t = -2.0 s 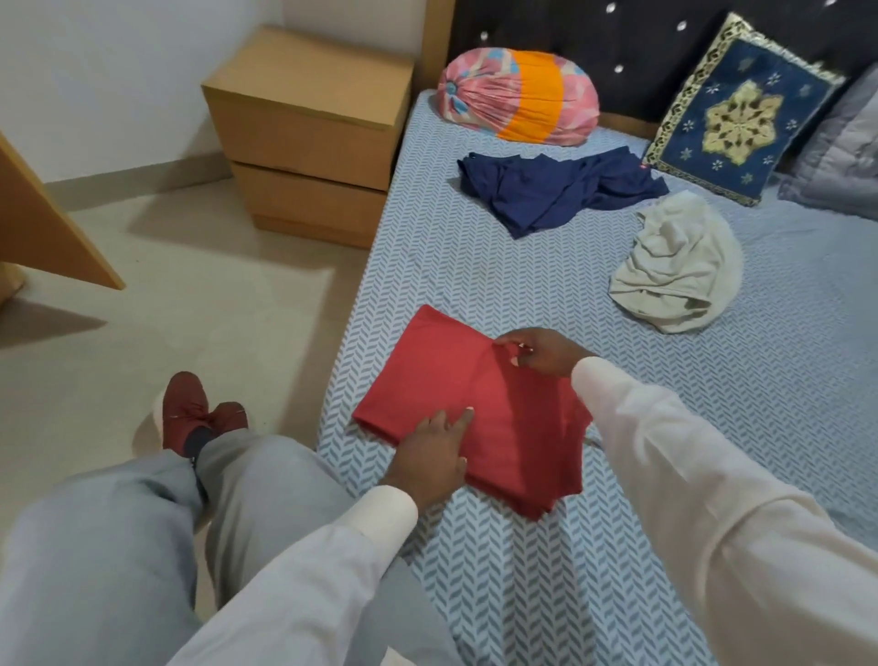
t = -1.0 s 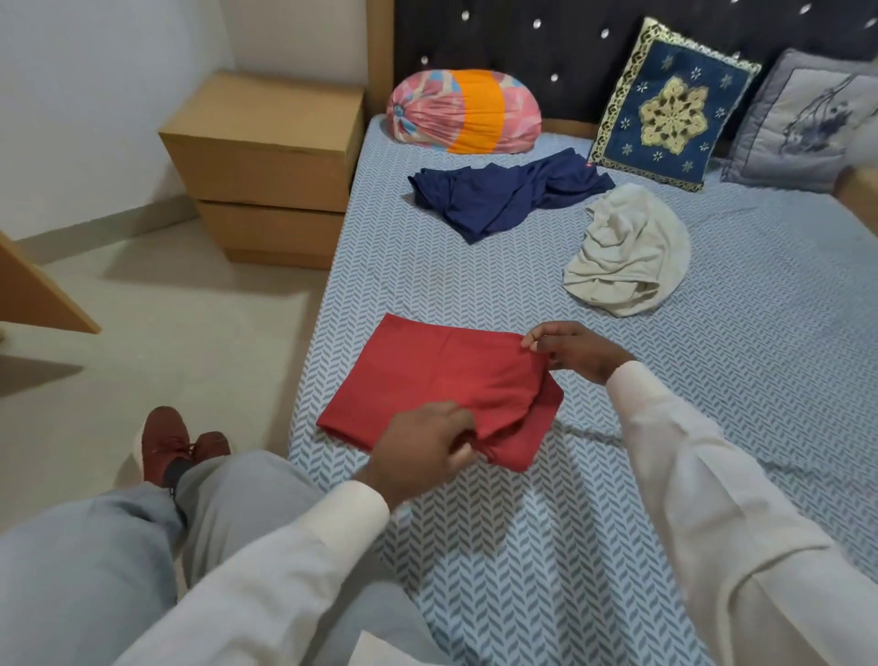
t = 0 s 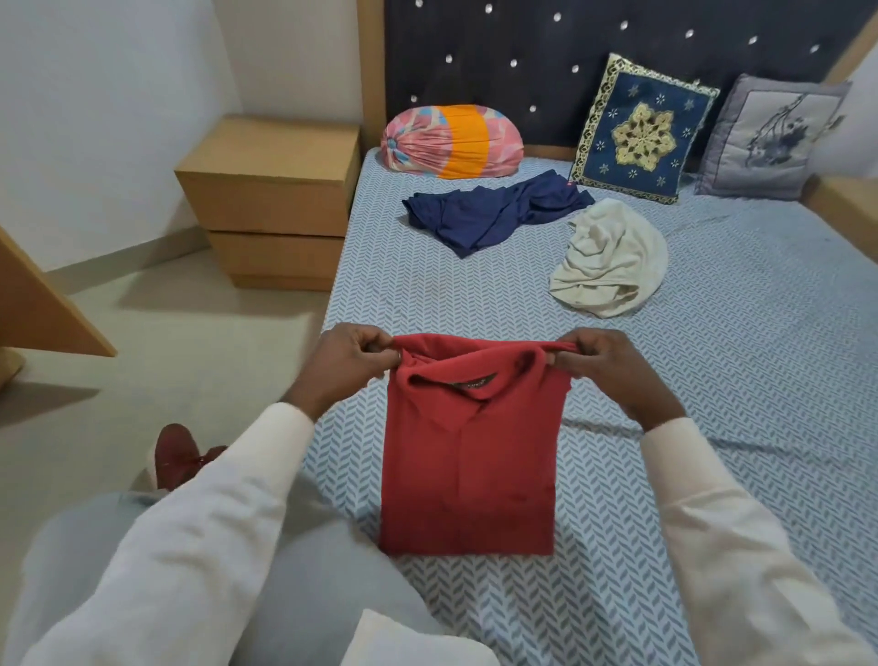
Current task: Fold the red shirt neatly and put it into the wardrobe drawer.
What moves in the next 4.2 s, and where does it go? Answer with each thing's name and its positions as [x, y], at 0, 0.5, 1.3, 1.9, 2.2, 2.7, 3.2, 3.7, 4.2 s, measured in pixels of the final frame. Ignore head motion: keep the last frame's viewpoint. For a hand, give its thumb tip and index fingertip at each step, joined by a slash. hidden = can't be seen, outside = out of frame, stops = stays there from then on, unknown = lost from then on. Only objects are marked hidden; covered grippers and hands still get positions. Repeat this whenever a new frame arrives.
red polo shirt: [471, 446] [458, 430] [447, 451] [444, 455] [441, 449] [449, 455] [450, 452] [451, 454] [448, 447]
left hand: [396, 359]/[396, 362] [411, 487]/[378, 491] [388, 441]/[374, 434] [390, 440]/[386, 418] [391, 412]/[391, 388] [404, 387]/[418, 379] [419, 347]/[402, 354] [432, 380]/[423, 357] [394, 431]/[369, 426]
right hand: [544, 361]/[550, 360] [518, 486]/[541, 494] [461, 385]/[472, 385] [402, 352]/[414, 354] [439, 332]/[439, 328] [477, 360]/[485, 354] [500, 357]/[505, 372] [485, 371]/[490, 364] [508, 426]/[523, 430]

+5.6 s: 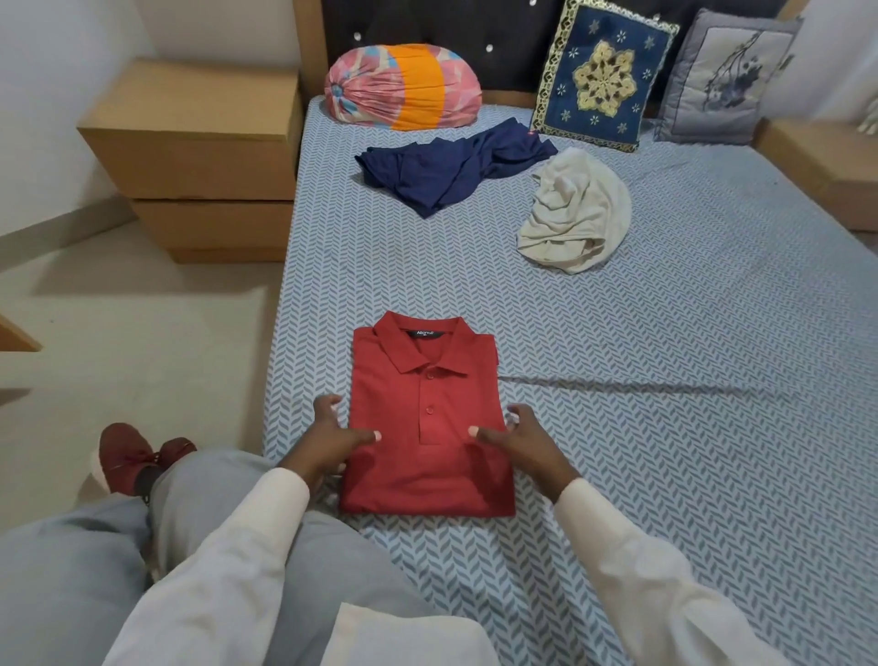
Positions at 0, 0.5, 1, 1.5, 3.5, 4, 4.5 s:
red polo shirt: [427, 417] [430, 414] [342, 370] outside hidden hidden hidden
left hand: [380, 435]/[342, 398] [382, 415]/[378, 363] [308, 377]/[309, 317] outside unknown
right hand: [467, 432]/[501, 410] [478, 407]/[471, 358] [414, 368]/[407, 301] [54, 282]/[70, 177] outside outside outside

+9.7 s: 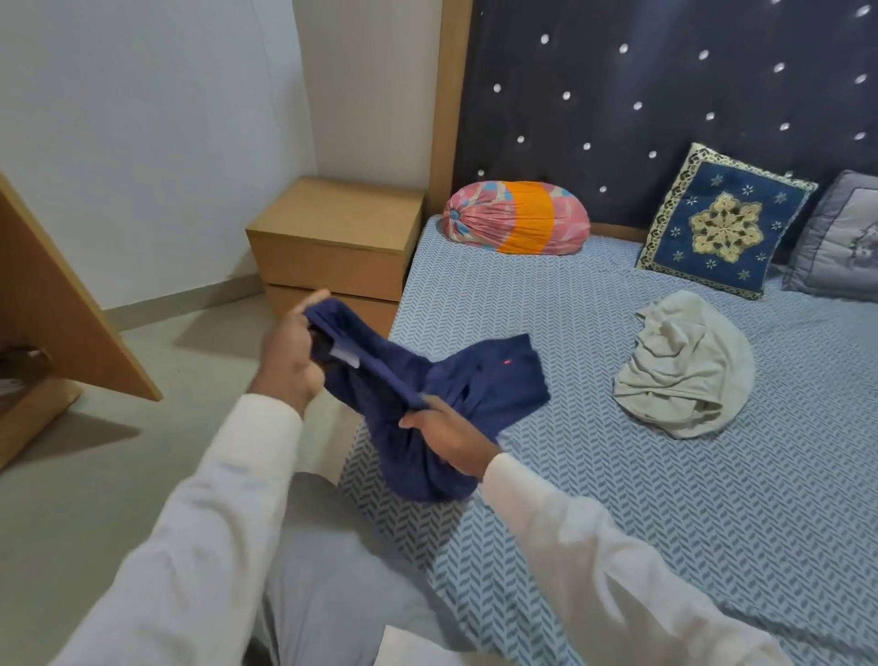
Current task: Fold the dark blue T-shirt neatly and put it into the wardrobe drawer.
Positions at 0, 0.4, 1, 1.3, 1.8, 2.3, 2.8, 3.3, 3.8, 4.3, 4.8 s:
dark blue T-shirt: [432, 405] [520, 379] [520, 412] [521, 419] [503, 398] [526, 444] [523, 445] [509, 434] [532, 453] [525, 495] [538, 496]
left hand: [327, 304]/[333, 295] [478, 320]/[484, 283] [474, 475]/[478, 441] [485, 458]/[474, 415] [498, 316]/[491, 321] [450, 485]/[431, 420] [380, 436]/[387, 426] [379, 434]/[384, 434] [376, 462]/[384, 451] [358, 524]/[357, 511] [393, 503]/[391, 510]
right hand: [401, 421]/[392, 420] [627, 363]/[604, 353] [539, 459]/[529, 444] [542, 442]/[518, 425] [648, 260]/[637, 247] [566, 483]/[616, 501] [616, 502]/[643, 516] [519, 534]/[531, 514] [746, 590]/[739, 572] [625, 645]/[629, 629] [423, 577]/[447, 522]

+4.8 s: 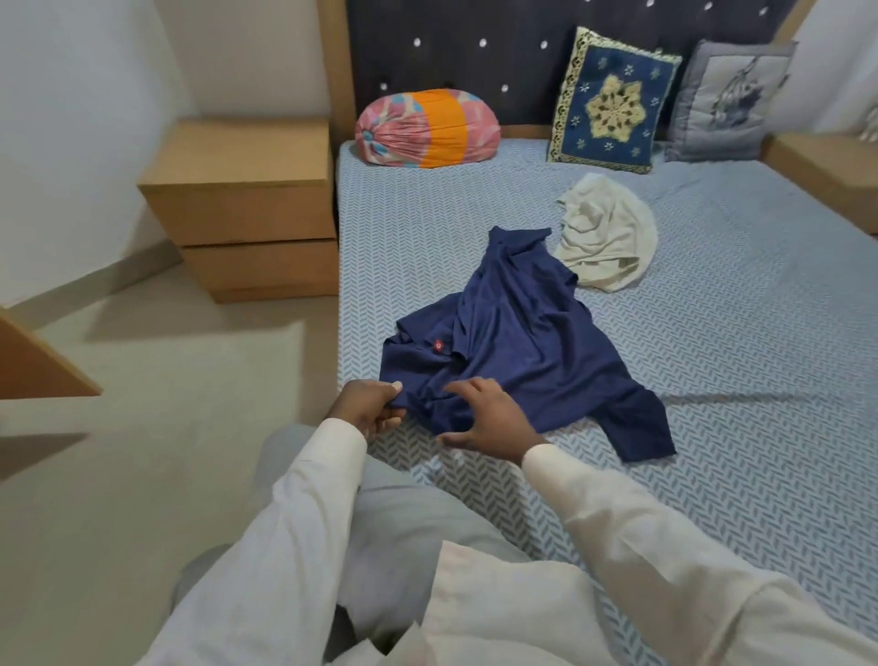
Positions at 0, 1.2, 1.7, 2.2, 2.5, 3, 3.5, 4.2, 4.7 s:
dark blue T-shirt: [519, 350] [511, 327] [520, 347] [511, 335] [502, 348] [498, 218] [540, 103] [493, 310] [504, 363]
left hand: [400, 387]/[400, 392] [350, 341]/[353, 354] [361, 364]/[366, 372] [348, 358]/[348, 358] [366, 393]/[376, 399] [381, 160]/[388, 158] [357, 113]/[367, 101] [365, 402]/[368, 401] [396, 470]/[398, 439]
right hand: [443, 435]/[449, 392] [590, 398]/[592, 383] [643, 439]/[629, 401] [578, 411]/[575, 405] [595, 422]/[596, 422] [612, 166]/[604, 164] [665, 128]/[664, 114] [616, 363]/[614, 349] [662, 421]/[654, 400]

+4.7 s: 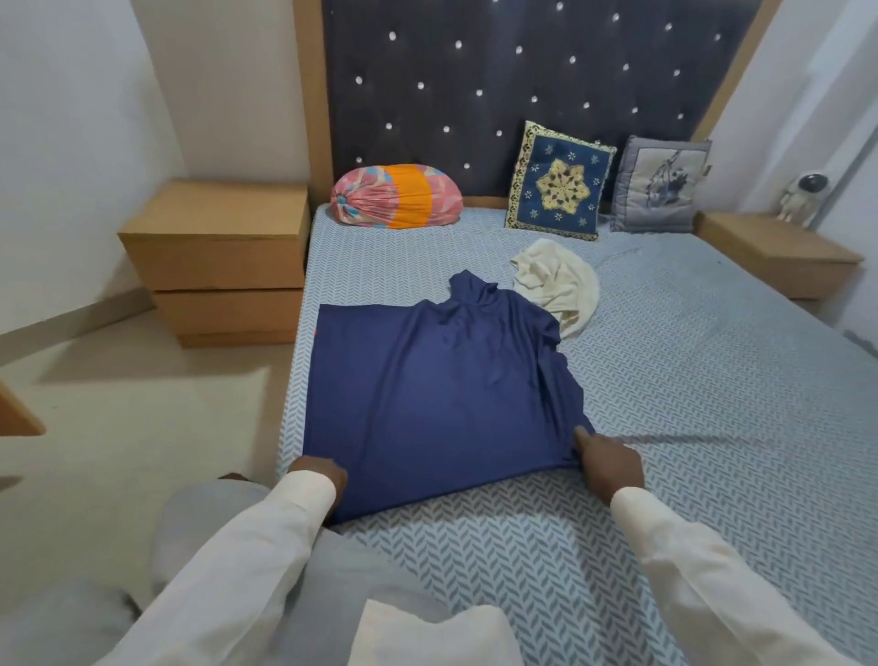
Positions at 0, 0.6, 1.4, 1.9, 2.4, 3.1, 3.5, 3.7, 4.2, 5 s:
dark blue T-shirt: [439, 398] [456, 423] [452, 413] [450, 418] [454, 422] [452, 422] [442, 413] [441, 418] [434, 406] [447, 407]
left hand: [325, 501]/[333, 472] [367, 490]/[362, 487] [434, 475]/[426, 411] [418, 484]/[413, 437] [396, 558]/[384, 529] [391, 489]/[371, 479] [366, 412]/[358, 399] [357, 374]/[353, 365] [323, 318]/[325, 314] [375, 378]/[374, 368]
right hand: [587, 455]/[581, 436] [600, 465]/[620, 484] [627, 440]/[633, 471] [604, 496]/[621, 504] [638, 553]/[650, 562] [578, 482]/[611, 459] [488, 404]/[497, 390] [447, 367]/[452, 359] [465, 315]/[453, 307] [466, 366]/[463, 353]

